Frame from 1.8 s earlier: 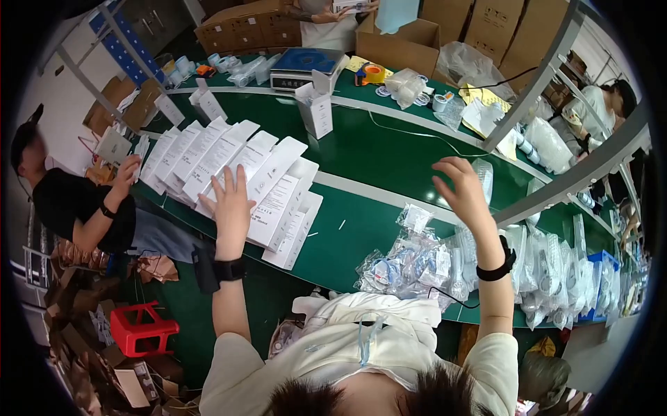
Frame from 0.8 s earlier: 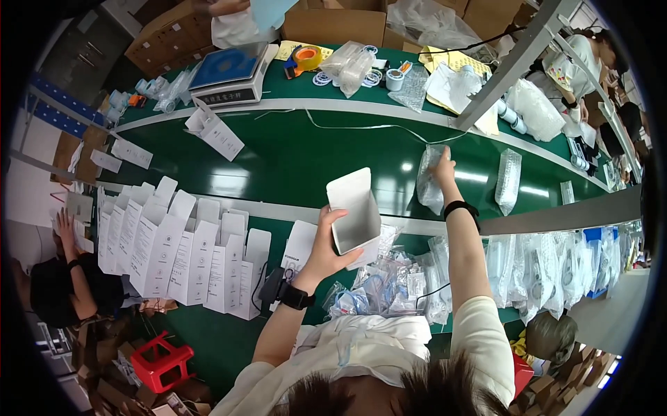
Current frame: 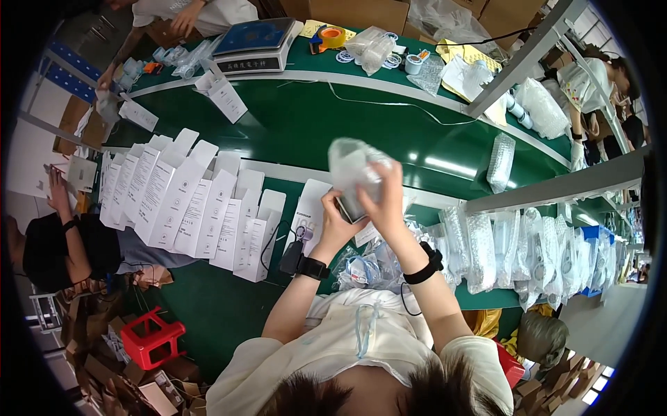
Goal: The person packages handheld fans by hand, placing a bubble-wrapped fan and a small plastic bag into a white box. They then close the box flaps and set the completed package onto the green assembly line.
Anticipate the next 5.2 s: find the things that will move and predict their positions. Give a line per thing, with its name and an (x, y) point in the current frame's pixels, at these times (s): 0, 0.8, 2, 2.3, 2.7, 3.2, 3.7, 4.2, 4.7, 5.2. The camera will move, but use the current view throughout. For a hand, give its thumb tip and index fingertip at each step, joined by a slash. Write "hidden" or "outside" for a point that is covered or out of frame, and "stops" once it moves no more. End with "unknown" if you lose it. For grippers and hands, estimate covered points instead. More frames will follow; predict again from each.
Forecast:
white fan box: (349, 213) (349, 196) (341, 206) (348, 199) (347, 200) (341, 207) (344, 208) (344, 209) (357, 184) (395, 123)
white fan box: (308, 216) (308, 216) (308, 216) (308, 216) (308, 216) (308, 216) (308, 216) (308, 216) (308, 216) (307, 231)
bubble-wrapped fan: (356, 175) (359, 205) (339, 205) (339, 204) (338, 204) (336, 203) (344, 204) hidden hidden hidden
small plastic accessory bag: hidden (389, 211) (380, 211) (358, 203) (356, 207) (363, 203) (385, 218) (350, 209) (362, 193) hidden
left hand: (366, 218)/(335, 192) (359, 228)/(346, 205) (337, 213)/(321, 193) (345, 212)/(331, 190) (341, 210)/(324, 188) (326, 215)/(308, 192) (327, 217)/(324, 192) (330, 204)/(326, 201) (344, 192)/(338, 182) (321, 208)/(310, 188)
right hand: (381, 179)/(397, 159) (394, 210)/(394, 197) (389, 206)/(380, 183) (373, 212)/(361, 199) (371, 214)/(358, 202) (376, 213)/(362, 203) (396, 215)/(384, 191) (352, 223)/(351, 220) (356, 212)/(364, 180) (385, 158)/(403, 128)

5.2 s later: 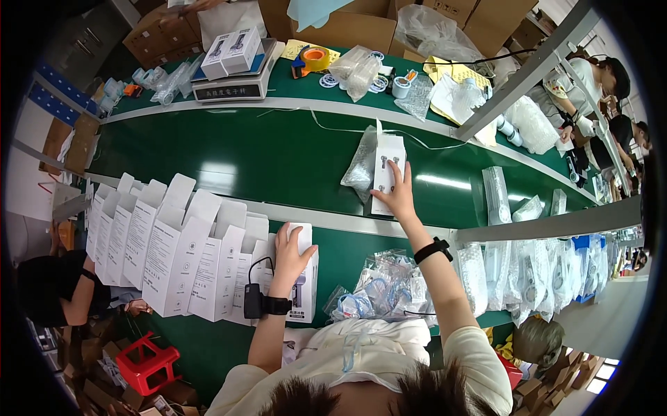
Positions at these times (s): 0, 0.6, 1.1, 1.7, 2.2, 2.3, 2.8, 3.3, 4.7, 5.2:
white fan box: (388, 172) (422, 137) (375, 147) (375, 147) (375, 147) (375, 147) (375, 147) (375, 147) hidden hidden
white fan box: (299, 272) (304, 278) (299, 231) (307, 234) (346, 268) (351, 275) (353, 268) (373, 270) (337, 276) (334, 275)
bubble-wrapped fan: (361, 164) (361, 164) (361, 164) (316, 158) (420, 237) (409, 236) (379, 234) (401, 218) (333, 256) (335, 257)
small plastic accessory bag: hidden hidden hidden hidden hidden hidden hidden hidden (355, 298) (337, 246)
left hand: (311, 248)/(299, 228) (303, 253)/(291, 242) (311, 250)/(290, 235) (326, 263)/(317, 251) (358, 255)/(353, 237) (360, 258)/(350, 233) (362, 273)/(338, 253) (382, 253)/(353, 240) (326, 253)/(321, 250) (326, 244)/(320, 242)
right hand: (374, 193)/(392, 161) (406, 152)/(439, 146) (373, 180)/(388, 164) (327, 178)/(326, 125) (431, 236)/(456, 216) (417, 233)/(438, 215) (361, 241)/(403, 235) (389, 226)/(426, 210) (354, 304)/(359, 298) (345, 268)/(343, 261)

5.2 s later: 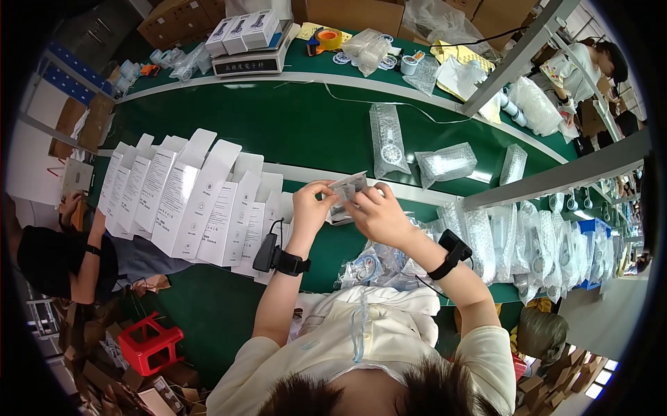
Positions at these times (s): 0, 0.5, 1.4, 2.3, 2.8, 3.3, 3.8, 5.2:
white fan box: (346, 200) (353, 200) (378, 79) (355, 76) stops
white fan box: hidden (286, 221) (344, 237) (353, 186) (330, 184) (348, 197) (342, 201) (344, 203)
bubble-wrapped fan: (388, 139) (388, 139) (388, 139) (416, 158) (354, 171) (349, 203) (337, 204) (338, 202)
small plastic accessory bag: (349, 193) (359, 206) hidden hidden hidden hidden hidden hidden
small plastic accessory bag: hidden hidden hidden hidden hidden hidden (396, 224) (351, 205)
left hand: (338, 196)/(332, 193) (294, 225)/(287, 209) (345, 212)/(327, 190) (359, 210)/(342, 180) (348, 198)/(315, 187) (357, 218)/(333, 196) (338, 210)/(334, 204) (309, 206)/(295, 192)
right hand: (356, 216)/(354, 209) (358, 222)/(373, 183) (388, 117)/(410, 96) (428, 157)/(450, 149) (353, 193)/(365, 165) (396, 201)/(398, 191) (405, 222)/(406, 206) (353, 210)/(366, 168)

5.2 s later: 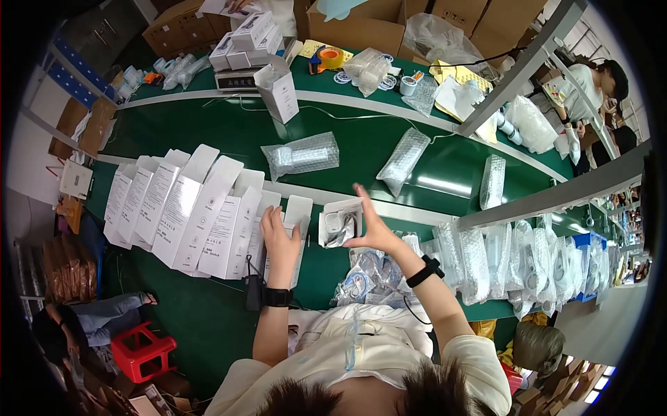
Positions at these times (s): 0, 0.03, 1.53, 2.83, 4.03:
white fan box: (341, 224) (341, 219) (259, 118) stops
white fan box: (289, 244) (291, 241) (315, 207) (329, 220) (325, 228)
bubble-wrapped fan: (402, 161) (402, 161) (402, 161) (331, 221) hidden
small plastic accessory bag: hidden hidden hidden (366, 250) (330, 227)
left hand: (306, 226)/(293, 212) (303, 229)/(291, 215) (325, 224)/(296, 200) (338, 236)/(310, 221) (318, 227)/(313, 223)
right hand: (349, 231)/(363, 191) (345, 233)/(357, 192) (377, 139)/(381, 122) (370, 245)/(372, 227) (331, 247)/(324, 240)

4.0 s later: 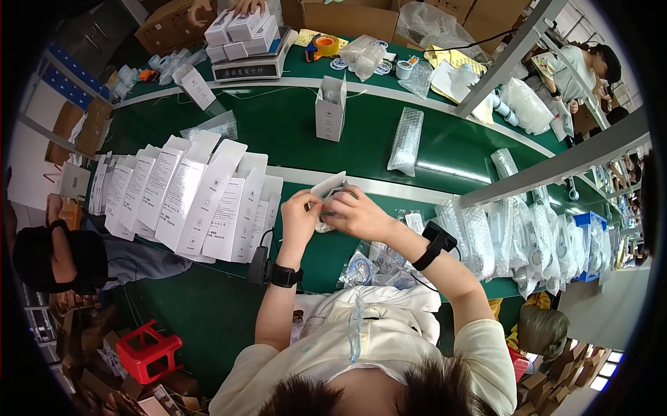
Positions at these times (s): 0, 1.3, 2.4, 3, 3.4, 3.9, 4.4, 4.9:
white fan box: (329, 203) (438, 118) hidden (251, 94) stops
white fan box: hidden (332, 196) (349, 199) (347, 213) (339, 192) (347, 201) (350, 198) (421, 109)
white fan box: hidden (302, 218) (293, 223) (293, 223) (293, 223) (293, 223) (281, 232) (290, 234)
bubble-wrapped fan: (405, 140) (405, 140) (414, 126) (358, 171) (338, 191) (345, 200) (346, 201) hidden
small plastic accessory bag: hidden hidden hidden hidden (387, 230) (380, 208) (355, 199) hidden
left hand: (321, 207)/(316, 203) (316, 243)/(318, 210) (353, 221)/(339, 182) (356, 214)/(326, 195) (343, 211)/(319, 190) (331, 201)/(327, 198) (290, 208)/(276, 191) (295, 239)/(285, 205)
right hand: (336, 224)/(329, 218) (426, 125)/(468, 112) (416, 128)/(436, 120) (366, 196)/(375, 165) (377, 234)/(380, 220) (393, 216)/(395, 209) (353, 226)/(357, 192) (411, 128)/(459, 112)

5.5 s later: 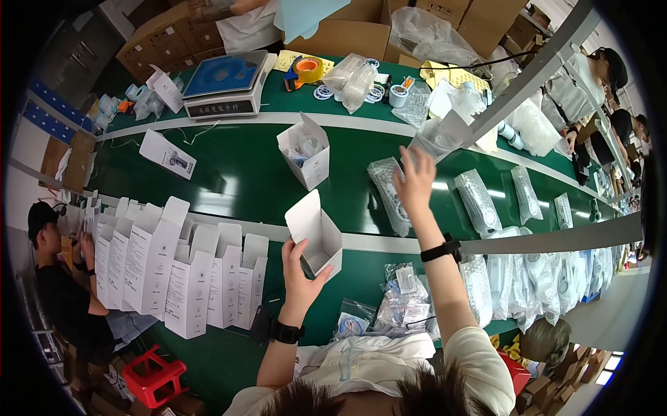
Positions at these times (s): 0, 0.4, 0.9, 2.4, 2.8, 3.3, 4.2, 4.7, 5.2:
white fan box: (316, 239) (324, 245) (336, 262) (335, 297) (332, 289) (440, 145) (428, 164) stops
white fan box: (249, 286) (249, 286) (249, 286) (249, 286) (251, 278) (283, 285) (340, 278) (349, 283) (332, 264)
bubble-wrapped fan: (390, 196) (396, 204) (348, 249) (338, 268) (330, 268) hidden hidden hidden hidden
bubble-wrapped fan: (477, 202) (477, 202) (477, 202) (477, 202) (477, 202) (477, 202) (390, 193) (395, 252) (336, 284)
left hand: (328, 268)/(303, 241) (335, 267)/(309, 245) (353, 269)/(331, 258) (324, 277)/(318, 273) (259, 279)/(257, 258) (298, 291)/(288, 261) (349, 271)/(331, 236) (369, 282)/(338, 257) (344, 279)/(317, 262)
right hand: (397, 172)/(410, 147) (392, 190)/(413, 160) (342, 263)/(355, 242) (344, 305)/(335, 287) (342, 287)/(346, 244) (426, 155)/(457, 137) (390, 186)/(408, 149) (406, 235)/(438, 220) (392, 281)/(395, 266)

